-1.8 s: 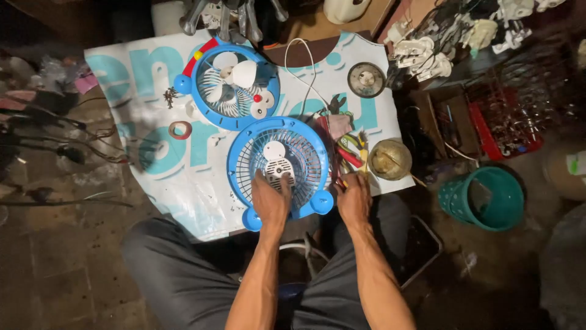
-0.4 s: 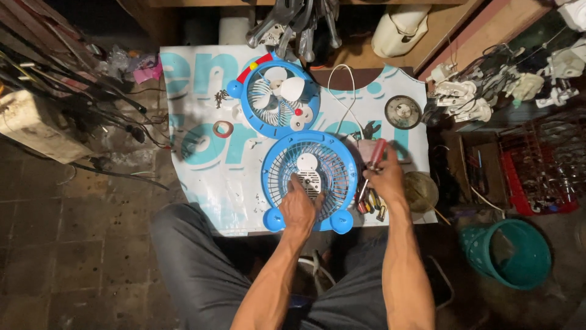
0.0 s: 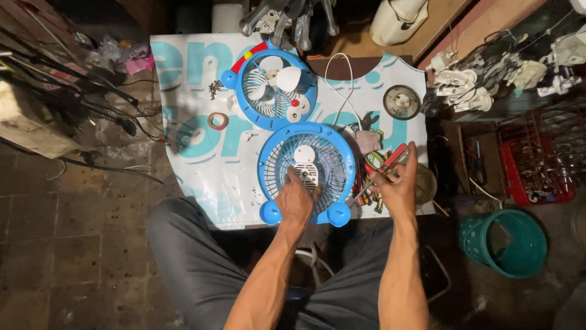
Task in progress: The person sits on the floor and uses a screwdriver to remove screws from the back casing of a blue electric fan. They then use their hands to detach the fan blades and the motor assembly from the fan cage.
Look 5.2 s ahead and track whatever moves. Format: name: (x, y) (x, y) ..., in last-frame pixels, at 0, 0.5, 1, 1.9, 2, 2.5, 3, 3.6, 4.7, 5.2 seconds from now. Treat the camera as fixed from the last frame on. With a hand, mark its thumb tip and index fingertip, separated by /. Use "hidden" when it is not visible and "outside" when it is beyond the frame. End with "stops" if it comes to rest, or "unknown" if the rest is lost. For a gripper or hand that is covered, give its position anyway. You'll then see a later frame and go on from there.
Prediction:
red-handled screwdriver: (383, 168) (380, 168) (372, 179) (338, 175) (337, 174) (320, 185) (316, 181) (315, 179) (323, 177) (352, 175)
left hand: (321, 188)/(290, 168) (321, 189)/(290, 168) (323, 187)/(289, 169) (317, 187)/(290, 167) (322, 189)/(291, 167) (313, 187)/(293, 170) (309, 185)/(288, 169) (322, 188)/(288, 170) (315, 194)/(292, 165) (315, 196)/(291, 166)
right hand: (375, 173)/(418, 146) (364, 172)/(426, 154) (354, 182)/(415, 164) (330, 179)/(361, 164) (328, 177)/(358, 164) (313, 187)/(304, 188) (309, 185)/(320, 167) (313, 183)/(323, 166) (311, 181)/(317, 166) (333, 178)/(346, 164)

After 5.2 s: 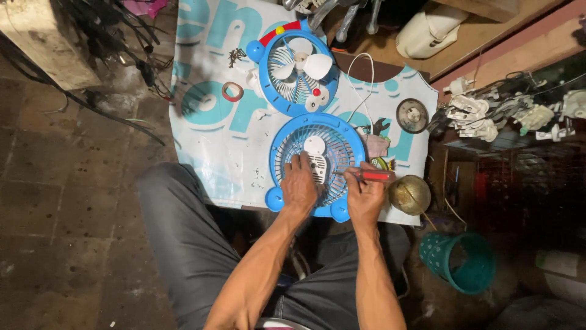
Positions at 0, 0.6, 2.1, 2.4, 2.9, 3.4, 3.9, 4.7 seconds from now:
red-handled screwdriver: (365, 174) (336, 171) (336, 176) (334, 173) (335, 173) (335, 170) (337, 169) (345, 171)
left hand: (321, 188)/(303, 153) (314, 185)/(302, 153) (316, 173)/(302, 151) (316, 172)/(302, 151) (317, 176)/(303, 152) (316, 177)/(303, 151) (317, 174)/(304, 152) (349, 180)/(351, 161)
right hand: (345, 174)/(362, 163) (325, 172)/(335, 166) (320, 171)/(329, 174) (320, 173)/(326, 173) (322, 173)/(328, 173) (323, 171)/(330, 172) (323, 171)/(328, 171) (344, 182)/(345, 164)

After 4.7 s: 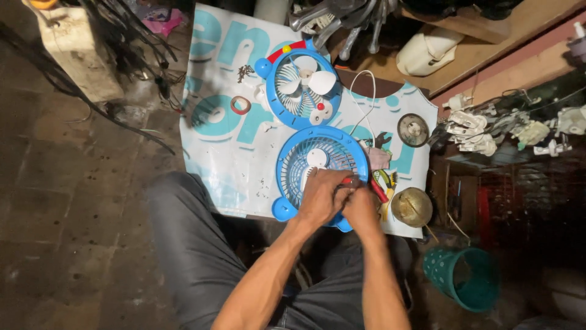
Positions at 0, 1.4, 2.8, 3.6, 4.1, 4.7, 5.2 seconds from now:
red-handled screwdriver: (348, 182) (338, 184) (339, 180) (334, 181) (337, 179) (331, 178) (332, 179)
left hand: (352, 190)/(354, 172) (316, 194)/(306, 161) (321, 195)/(306, 163) stops
right hand: (347, 192)/(348, 175) (339, 189)/(345, 189) (339, 184)/(356, 184) (336, 188)/(342, 194) (331, 182)/(346, 186) (325, 188)/(334, 191) (338, 189)/(339, 198)

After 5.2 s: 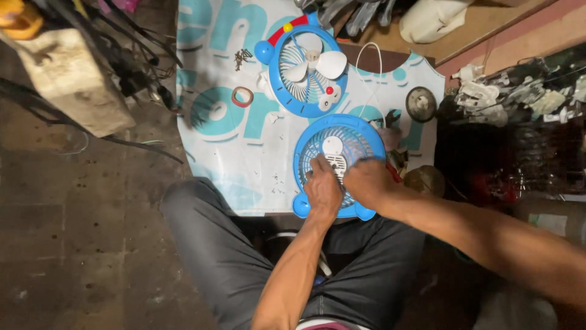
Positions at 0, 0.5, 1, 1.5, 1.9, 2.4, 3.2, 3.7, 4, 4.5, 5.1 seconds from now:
red-handled screwdriver: (355, 173) (358, 176) (361, 180) (350, 180) (345, 177) (342, 175) (335, 173) (334, 171) (332, 171) (332, 171) (336, 173)
left hand: (338, 188)/(318, 158) (342, 189)/(320, 156) (345, 192)/(316, 157) (311, 191)/(280, 173) (312, 193)/(286, 174) (312, 193)/(288, 175) (312, 196)/(290, 175) (311, 196)/(291, 173) (309, 190)/(291, 170) (308, 193)/(294, 174) (311, 197)/(294, 177)
right hand: (358, 179)/(361, 189) (351, 179)/(363, 181) (368, 186)/(372, 196) (353, 190)/(349, 189) (348, 186)/(349, 188) (355, 183)/(361, 188) (345, 179)/(350, 187) (341, 168)/(348, 180) (343, 177)/(346, 180) (343, 175)/(347, 181) (332, 181)/(347, 179)

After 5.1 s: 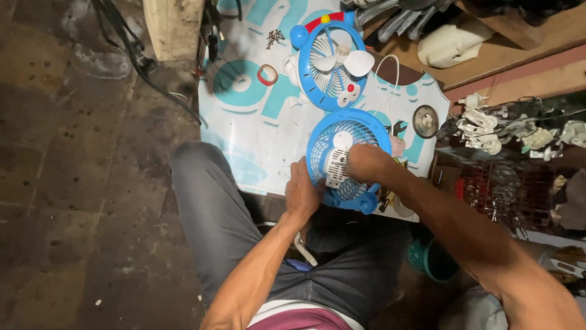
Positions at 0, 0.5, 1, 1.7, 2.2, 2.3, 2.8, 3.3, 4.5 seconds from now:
right hand: (342, 171)/(356, 172) (336, 174)/(353, 160) (345, 166)/(362, 175) (355, 159)/(358, 164) (361, 164)/(360, 170) (358, 166)/(360, 178) (357, 175)/(362, 177) (353, 174)/(363, 182) (347, 172)/(355, 173)

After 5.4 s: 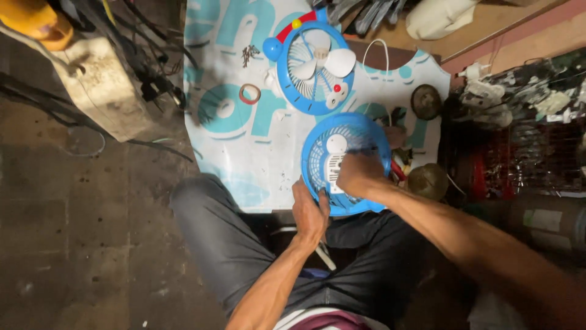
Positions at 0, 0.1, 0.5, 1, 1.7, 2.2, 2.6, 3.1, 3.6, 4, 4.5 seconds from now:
red-handled screwdriver: hidden hidden hidden (415, 167) (425, 162) (423, 159) (409, 161) (404, 161) (406, 161) stops
blue rear fan cage with white motor housing: (345, 164) (346, 164) (347, 167) (358, 178) (348, 160) (372, 164) (361, 164) (357, 161) (363, 163) (362, 166) (367, 166)
left hand: (323, 192)/(304, 172) (322, 192)/(304, 173) (322, 194)/(304, 174) (353, 204)/(338, 185) (365, 174)/(336, 154) (379, 168)/(352, 150) (368, 164)/(350, 157) (368, 155)/(348, 145) (375, 151)/(360, 142) (366, 154)/(356, 145) (380, 183)/(347, 172)
right hand: (335, 181)/(350, 173) (343, 182)/(350, 173) (349, 177)/(354, 183) (413, 177)/(413, 172) (423, 166)/(423, 163) (420, 166)/(419, 164) (403, 165)/(400, 167) (400, 168)/(398, 162) (400, 167)/(398, 165) (400, 167)/(398, 166) (401, 168)/(402, 169)

